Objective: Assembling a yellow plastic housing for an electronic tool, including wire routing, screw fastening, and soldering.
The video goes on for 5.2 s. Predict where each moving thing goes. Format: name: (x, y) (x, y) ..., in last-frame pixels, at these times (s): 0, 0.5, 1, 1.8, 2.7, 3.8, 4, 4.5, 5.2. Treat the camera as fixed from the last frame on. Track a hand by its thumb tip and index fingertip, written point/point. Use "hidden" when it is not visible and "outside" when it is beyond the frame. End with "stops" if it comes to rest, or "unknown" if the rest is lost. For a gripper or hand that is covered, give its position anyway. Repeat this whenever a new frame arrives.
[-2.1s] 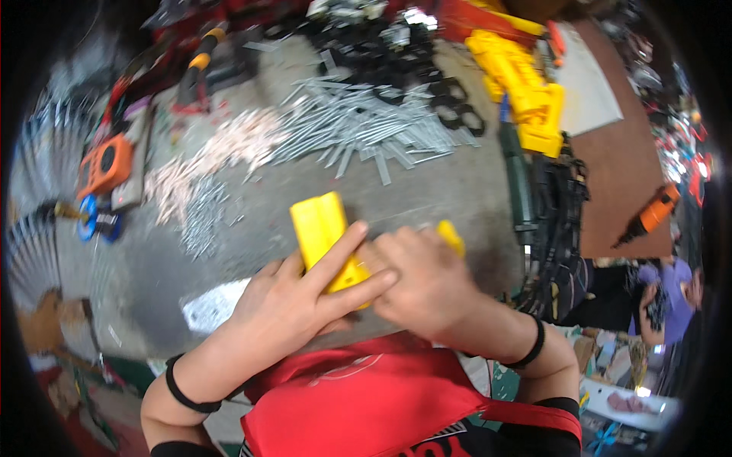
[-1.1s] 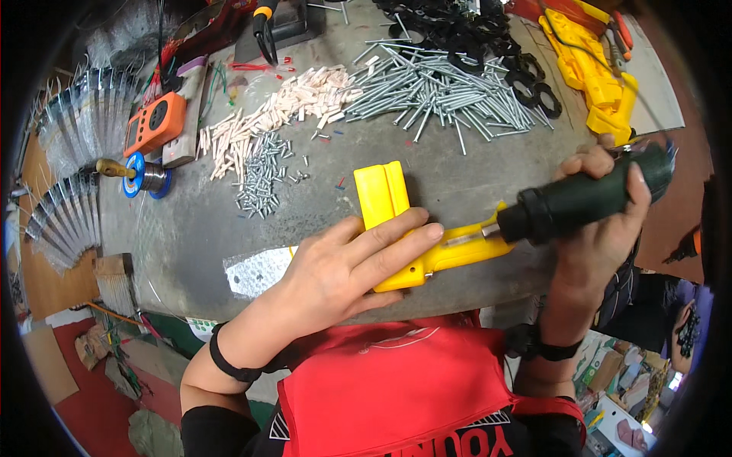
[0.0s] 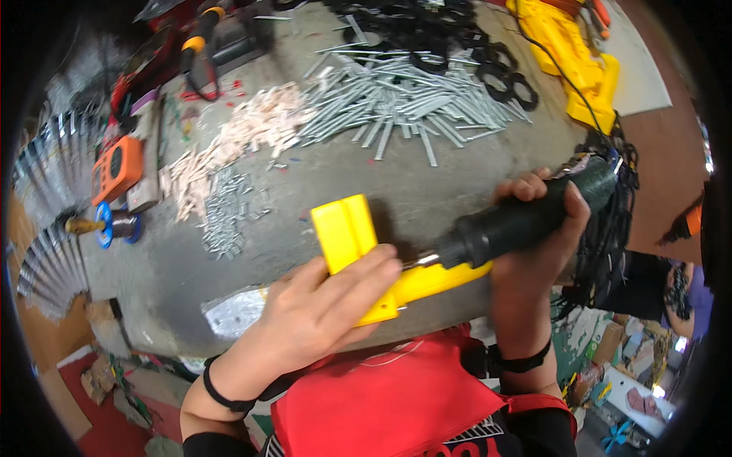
yellow tool housing with wrapped metal blade: (349, 291) (341, 289) (344, 290) (350, 289) (325, 295) (296, 313) stops
dark green electric screwdriver: (515, 225) (516, 207) (525, 256) (525, 258) (589, 179) hidden hidden hidden hidden
rubber-banded bundle of red LED wires: hidden hidden hidden hidden hidden (62, 181) (106, 136) (47, 193) (65, 322)
small bunch of green LED wires: hidden hidden hidden hidden hidden hidden (110, 118) (87, 174) (70, 300)
left hand: (365, 318)/(391, 260) (368, 314)/(382, 244) (347, 326)/(318, 271) (353, 329)/(318, 273) (320, 334)/(282, 285) (134, 301)/(116, 271) (136, 313)/(124, 299) (108, 337)/(98, 326) (81, 321)/(69, 278)
right hand: (578, 189)/(547, 174) (578, 162)/(542, 143) (598, 228)/(575, 198) (592, 244)/(573, 216) (574, 162)/(553, 146) (117, 171)/(115, 169) (101, 105)/(109, 102) (55, 171)/(56, 164) (74, 311)/(54, 287)

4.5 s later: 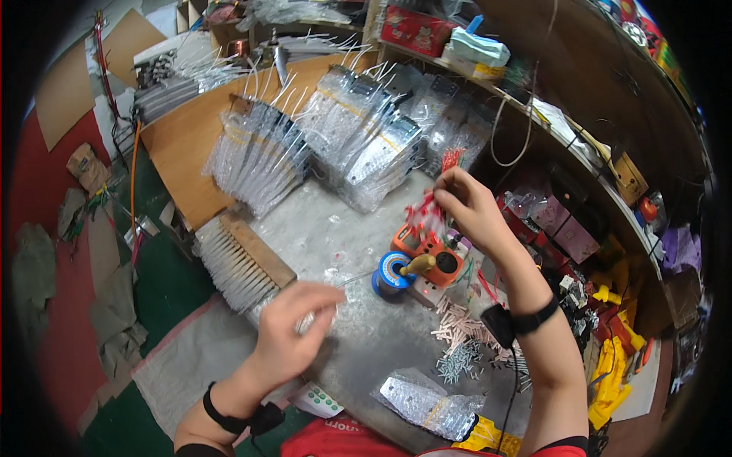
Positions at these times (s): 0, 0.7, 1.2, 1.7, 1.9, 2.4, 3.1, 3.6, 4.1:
rubber-banded bundle of red LED wires: (435, 200) (383, 283) (406, 303) (406, 302) (410, 310) (414, 310) (419, 309) (429, 314) (431, 324)
small bunch of green LED wires: (426, 223) (394, 278) (416, 309) (421, 311) (426, 315) (428, 323) (475, 317) (441, 334) (452, 335)
left hand: (329, 313)/(340, 300) (383, 301)/(390, 260) (406, 328)/(408, 283) (403, 323)/(409, 286) (403, 332)/(412, 301) (412, 324)/(413, 301) (425, 319)/(420, 305) (436, 329)/(427, 313) (434, 345)/(425, 323)
right hand: (437, 194)/(436, 188) (405, 299)/(406, 258) (421, 324)/(417, 292) (419, 325)/(418, 301) (440, 328)/(423, 310) (427, 338)/(425, 356) (466, 322)/(449, 333) (421, 350)/(416, 342) (440, 362)/(436, 362)

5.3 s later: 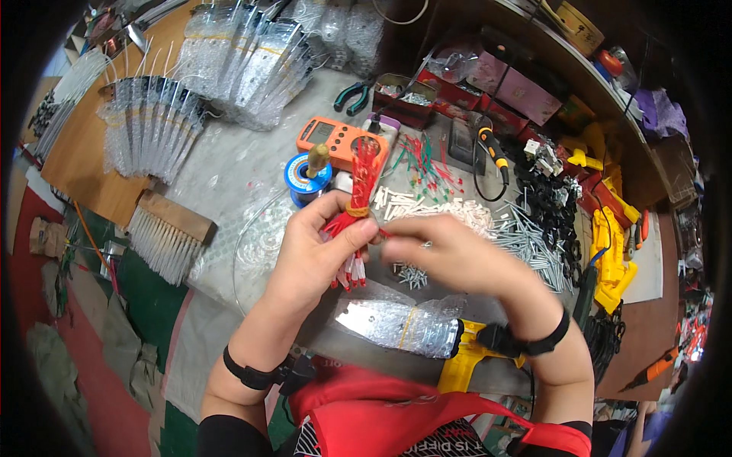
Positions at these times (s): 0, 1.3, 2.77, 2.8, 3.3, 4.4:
yellow tool housing with wrapped metal blade: (455, 338) (455, 338) (435, 338) (434, 337) (439, 337) (449, 340)
rubber-banded bundle of red LED wires: (358, 211) (282, 119) stops
single green LED wire: hidden hidden (485, 363) (486, 362) (473, 355) (421, 353)
single red LED wire: hidden hidden (463, 327) (463, 327) (577, 307) hidden
left hand: (374, 220)/(369, 214) (411, 368)/(435, 304) (441, 358)/(455, 319) (441, 359)/(455, 318) (440, 363)/(454, 320) (435, 357)/(443, 313)
right hand: (391, 242)/(383, 240) (489, 254)/(493, 243) (471, 342)/(474, 336) (472, 343)/(475, 337) (554, 304)/(553, 304) (446, 355)/(454, 347)

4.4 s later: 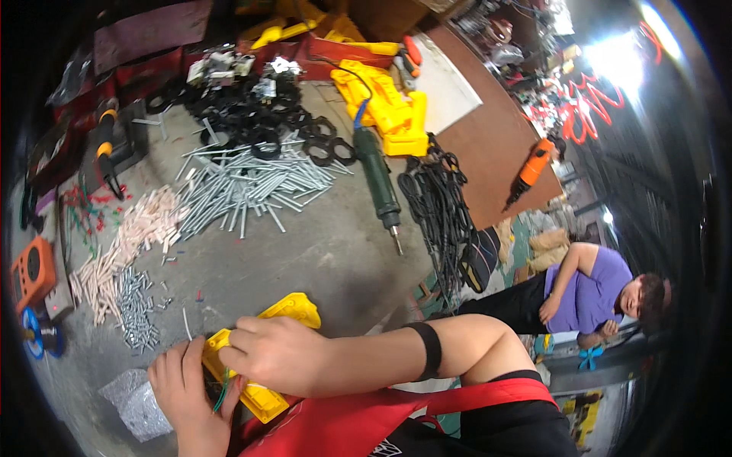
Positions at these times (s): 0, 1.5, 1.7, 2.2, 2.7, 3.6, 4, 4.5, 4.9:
yellow tool housing with wrapped metal blade: (223, 368) (250, 385) (246, 397) (248, 313) (281, 304) (279, 306) (266, 307) (270, 306) (275, 305)
single green LED wire: (222, 394) hidden (273, 452) hidden hidden hidden hidden hidden hidden
left hand: (243, 380)/(201, 342) (253, 388)/(237, 344) (227, 390)/(215, 359) (188, 363)/(171, 329) (200, 334)/(195, 300) (182, 349)/(182, 357) (173, 351)/(174, 349) (168, 347)/(156, 325) (215, 341)/(209, 327)
right hand: (248, 371)/(244, 360) (288, 378)/(276, 361) (261, 384)/(257, 369) (203, 370)/(208, 352) (206, 335)/(207, 327) (225, 367)/(212, 345) (237, 373)/(223, 366) (219, 346)/(220, 335) (235, 335)/(241, 324)

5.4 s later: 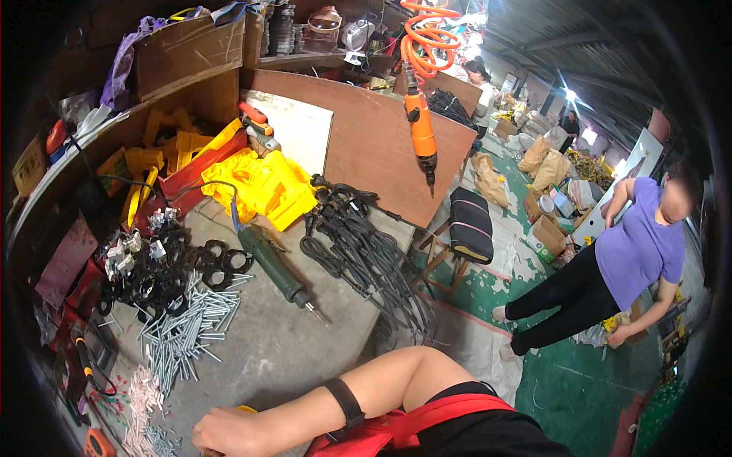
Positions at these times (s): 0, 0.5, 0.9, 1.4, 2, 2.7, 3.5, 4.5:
yellow tool housing with wrapped metal blade: (238, 420) (219, 452) outside outside outside (225, 448) stops
left hand: outside outside (209, 454)/(208, 453) (212, 450)/(206, 448) outside outside stops
right hand: outside/(220, 451) (211, 447)/(210, 445) (238, 437)/(224, 432) (222, 438)/(206, 442) (218, 451)/(212, 445) outside/(196, 450) (202, 452)/(210, 455) (196, 446)/(198, 441)

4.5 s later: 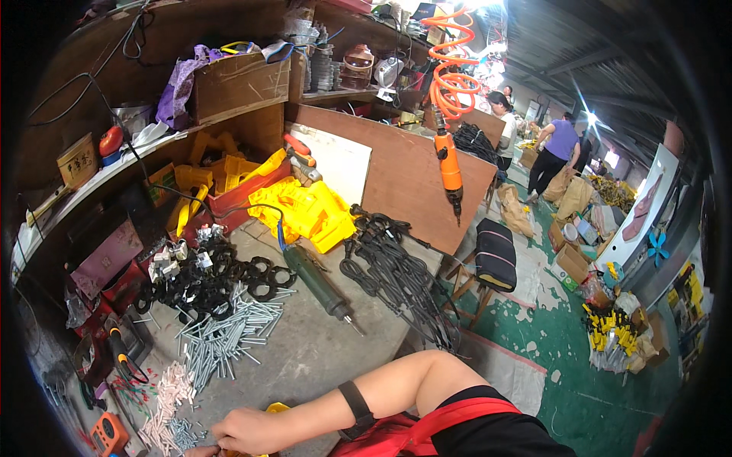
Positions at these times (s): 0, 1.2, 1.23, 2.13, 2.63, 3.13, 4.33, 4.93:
yellow tool housing with wrapped metal blade: (249, 440) outside outside outside stops
left hand: (220, 454)/(216, 447) outside outside (231, 449)/(226, 444) (235, 452)/(227, 446) outside/(248, 456) stops
right hand: (221, 439)/(223, 435) (249, 441)/(261, 437) (251, 439)/(262, 435) (263, 441)/(261, 438) (269, 416)/(271, 410) outside/(280, 456) (262, 451)/(270, 455) (270, 453)/(265, 445)

